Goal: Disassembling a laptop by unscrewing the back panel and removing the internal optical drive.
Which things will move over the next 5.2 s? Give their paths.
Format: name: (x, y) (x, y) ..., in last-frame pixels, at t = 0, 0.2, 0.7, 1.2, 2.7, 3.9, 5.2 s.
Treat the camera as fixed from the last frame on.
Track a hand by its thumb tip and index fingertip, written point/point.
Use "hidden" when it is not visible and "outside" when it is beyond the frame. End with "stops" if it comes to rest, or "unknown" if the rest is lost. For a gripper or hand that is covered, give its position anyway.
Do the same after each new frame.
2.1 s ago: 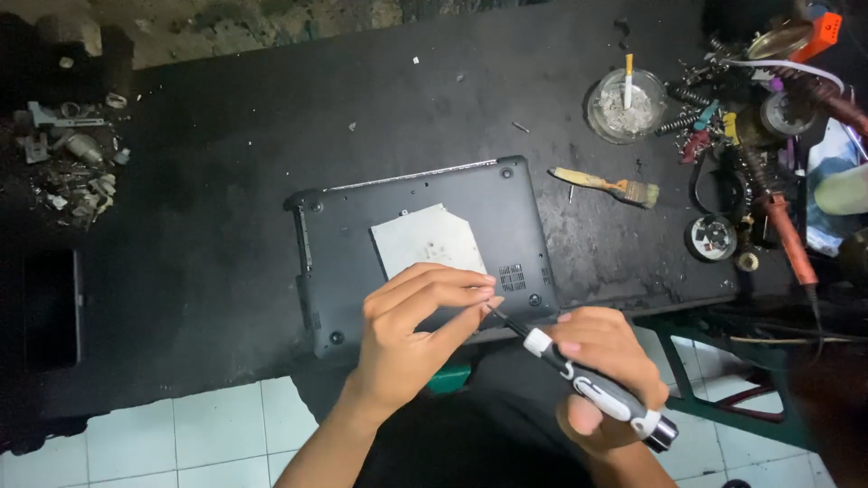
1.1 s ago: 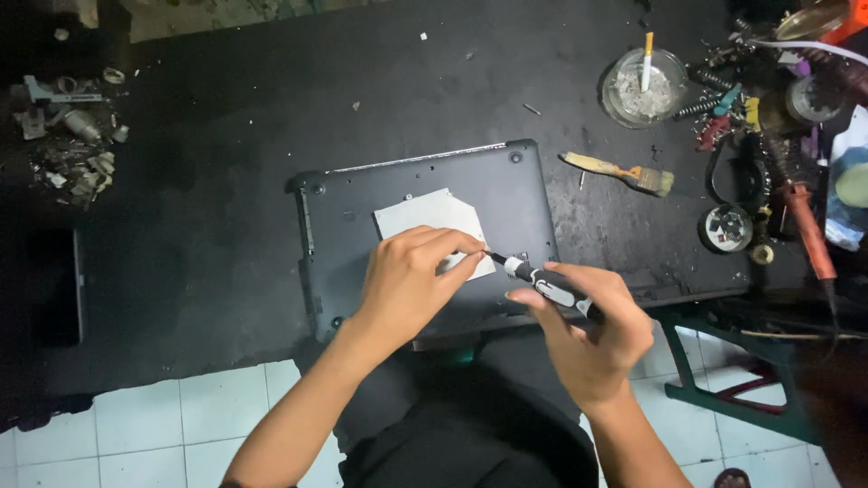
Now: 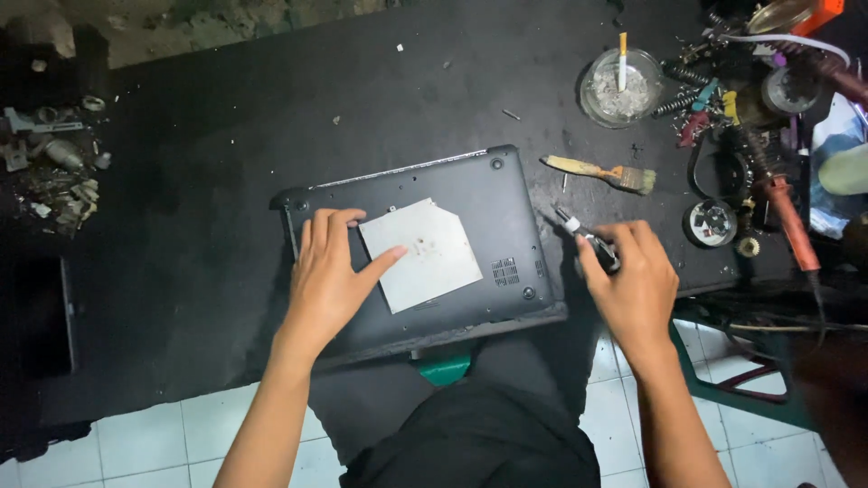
black and white screwdriver: (586, 237) (575, 230) (569, 226) (568, 242) hidden hidden hidden
silver optical drive: (420, 253) (420, 253) (415, 259) (362, 317) (380, 276) (375, 281) (375, 281)
small metal bracket: (392, 209) (392, 209) (392, 209) (390, 219) (462, 207) stops
left hand: (396, 255)/(363, 219) (406, 267)/(368, 221) (408, 275)/(364, 228) (342, 322)/(340, 315) (339, 263)/(336, 255) (343, 266)/(343, 260) (345, 264)/(342, 251)
right hand: (583, 242)/(598, 239) (573, 236)/(586, 235) (558, 219)/(573, 210) (403, 225)/(398, 205) (514, 199)/(515, 185) (489, 213)/(467, 197) (457, 132)/(469, 123)

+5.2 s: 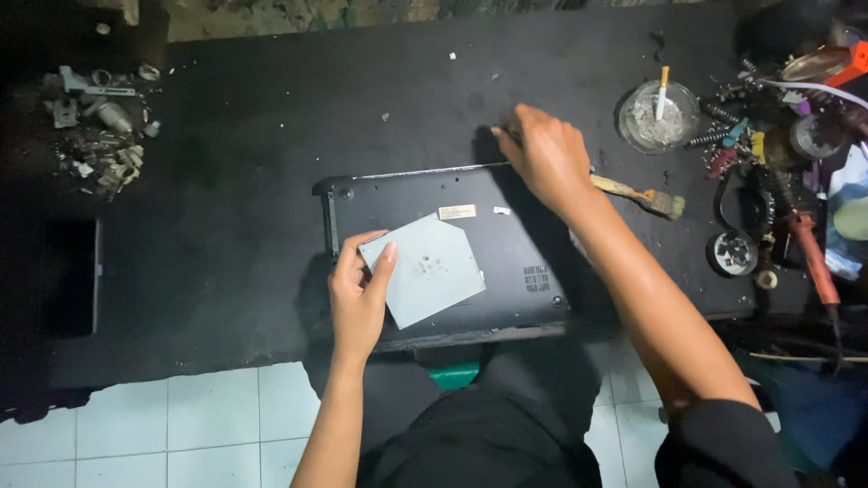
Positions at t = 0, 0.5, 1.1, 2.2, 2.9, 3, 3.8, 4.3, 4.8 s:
black and white screwdriver: hidden hidden hidden (571, 325) (577, 326) (573, 303) (530, 198) (525, 200) (509, 210)
silver optical drive: (423, 268) (423, 269) (427, 268) (445, 285) (447, 262) (457, 268) stops
small metal bracket: (502, 210) (502, 210) (502, 209) (531, 112) stops
left hand: (392, 250)/(388, 238) (392, 250)/(388, 240) (395, 249)/(391, 238) (430, 262)/(423, 254) (443, 245)/(415, 214) (453, 253)/(422, 222) (471, 259)/(458, 214) stops
right hand: (503, 139)/(515, 132) (508, 123)/(511, 106) (506, 216)/(504, 209) (567, 293)/(550, 272) (624, 334)/(604, 332) (609, 325)/(600, 328) (507, 212)/(576, 163) (502, 214)/(557, 169) (497, 223)/(531, 186)

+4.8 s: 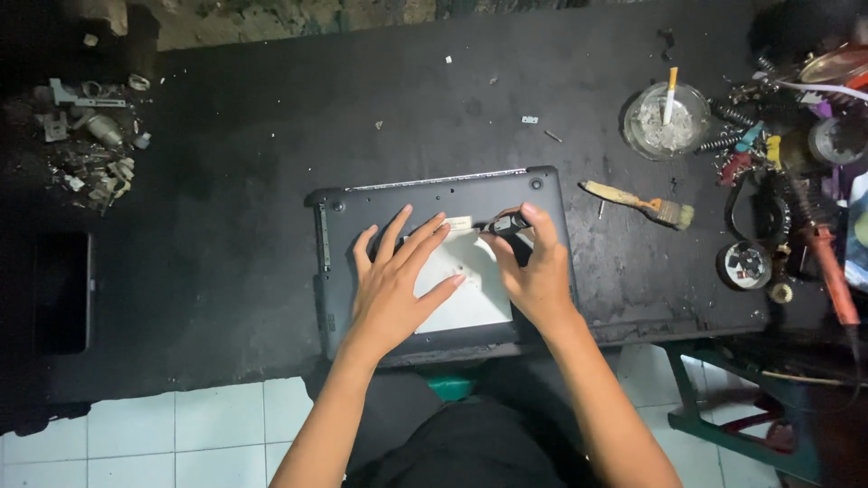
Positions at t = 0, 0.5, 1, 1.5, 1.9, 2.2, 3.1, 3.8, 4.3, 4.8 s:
right hand: (492, 238)/(526, 202) (493, 233)/(540, 192) (490, 232)/(540, 196) (490, 236)/(540, 204) (494, 233)/(542, 201) (489, 235)/(542, 196) (489, 233)/(545, 207) (488, 230)/(547, 193) (488, 233)/(543, 196) (498, 230)/(547, 190)

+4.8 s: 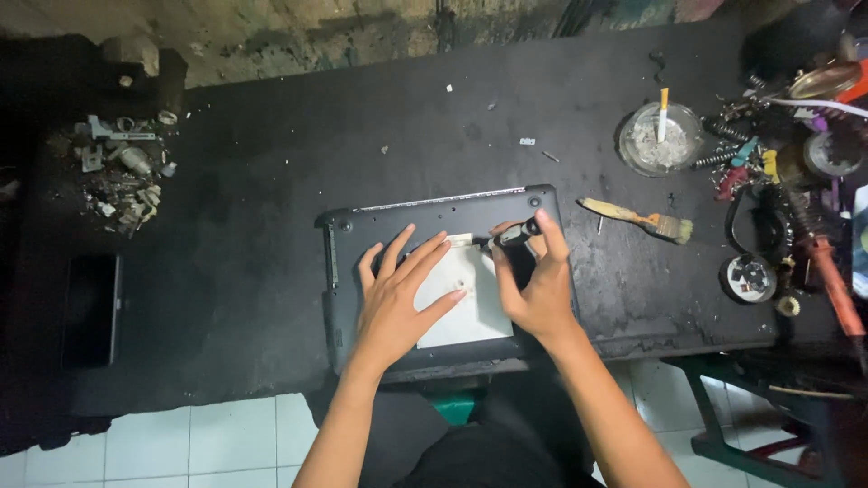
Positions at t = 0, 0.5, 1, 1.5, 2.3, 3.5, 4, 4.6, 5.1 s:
black and white screwdriver: (513, 235) (532, 232) (550, 231) (553, 229) (549, 228) (466, 271) (456, 260) (448, 254) (435, 254)
left hand: (469, 295)/(451, 248) (464, 289)/(452, 243) (490, 257)/(487, 252) (482, 167)/(483, 166) (481, 136)/(485, 134) (473, 292)/(467, 294) (463, 282)/(465, 276) (456, 286)/(460, 274) (444, 281)/(441, 267)
right hand: (495, 247)/(539, 209) (507, 243)/(574, 200) (517, 244)/(603, 202) (523, 241)/(605, 203) (518, 239)/(594, 198) (588, 349)/(590, 339) (566, 321)/(567, 314) (592, 368)/(593, 363) (610, 396)/(611, 393)

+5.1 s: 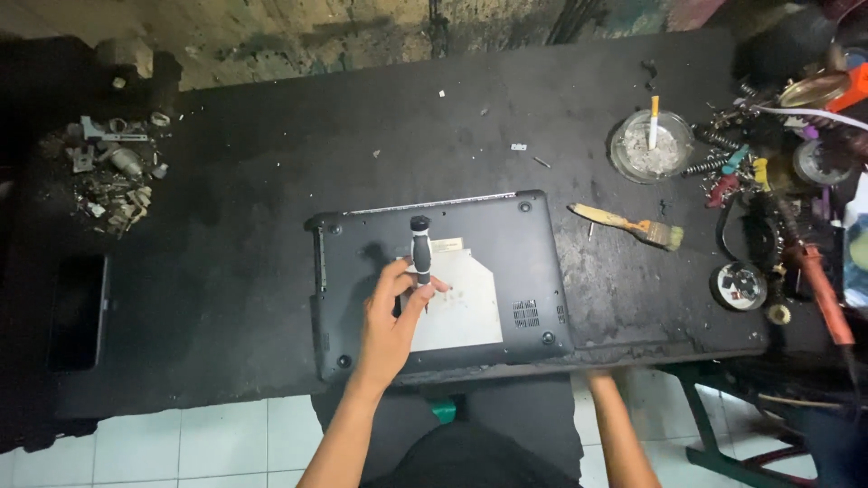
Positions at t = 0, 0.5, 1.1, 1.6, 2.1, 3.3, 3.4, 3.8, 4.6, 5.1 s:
black and white screwdriver: (422, 258) (536, 407) (559, 326) (532, 311) (528, 314) (495, 316) (496, 318) (497, 316) (508, 316) (515, 315)
silver optical drive: (448, 301) (448, 301) (454, 287) (450, 270) stops
left hand: (429, 285)/(427, 271) (497, 413)/(498, 399) (449, 332)/(436, 284) (459, 307)/(464, 270) (469, 319)/(463, 267) stops
right hand: (601, 403)/(602, 400) (533, 421)/(532, 360) (557, 329)/(597, 287) (509, 316)/(578, 286) (508, 317)/(567, 296) (489, 327)/(500, 303) (491, 327)/(507, 308) (484, 332)/(508, 299) (497, 329)/(532, 300) (495, 326)/(540, 301)

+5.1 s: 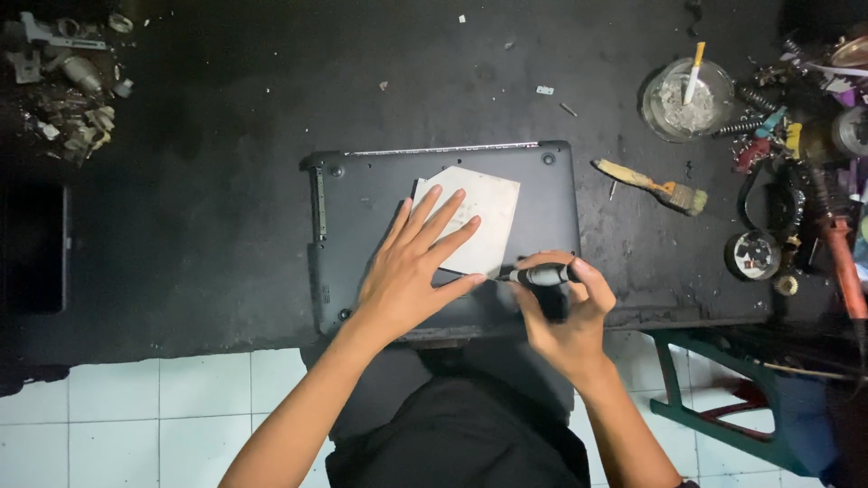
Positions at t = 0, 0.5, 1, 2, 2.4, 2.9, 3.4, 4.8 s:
black and white screwdriver: (538, 275) (537, 281) (610, 278) (579, 256) (579, 257) (582, 256) (575, 263) (550, 171)
silver optical drive: (464, 222) (464, 222) (464, 222) (464, 222) (464, 222) (464, 222) (464, 222) (461, 157)
left hand: (485, 279)/(481, 223) (484, 279)/(481, 223) (489, 292)/(483, 275) (503, 89)/(507, 91) (502, 78)/(510, 78) unknown
right hand: (511, 285)/(572, 261) (510, 288)/(576, 272) (575, 286)/(678, 258) (540, 263)/(623, 250) (539, 264)/(623, 251) (540, 257)/(627, 248) (534, 258)/(635, 249) (504, 174)/(529, 168)

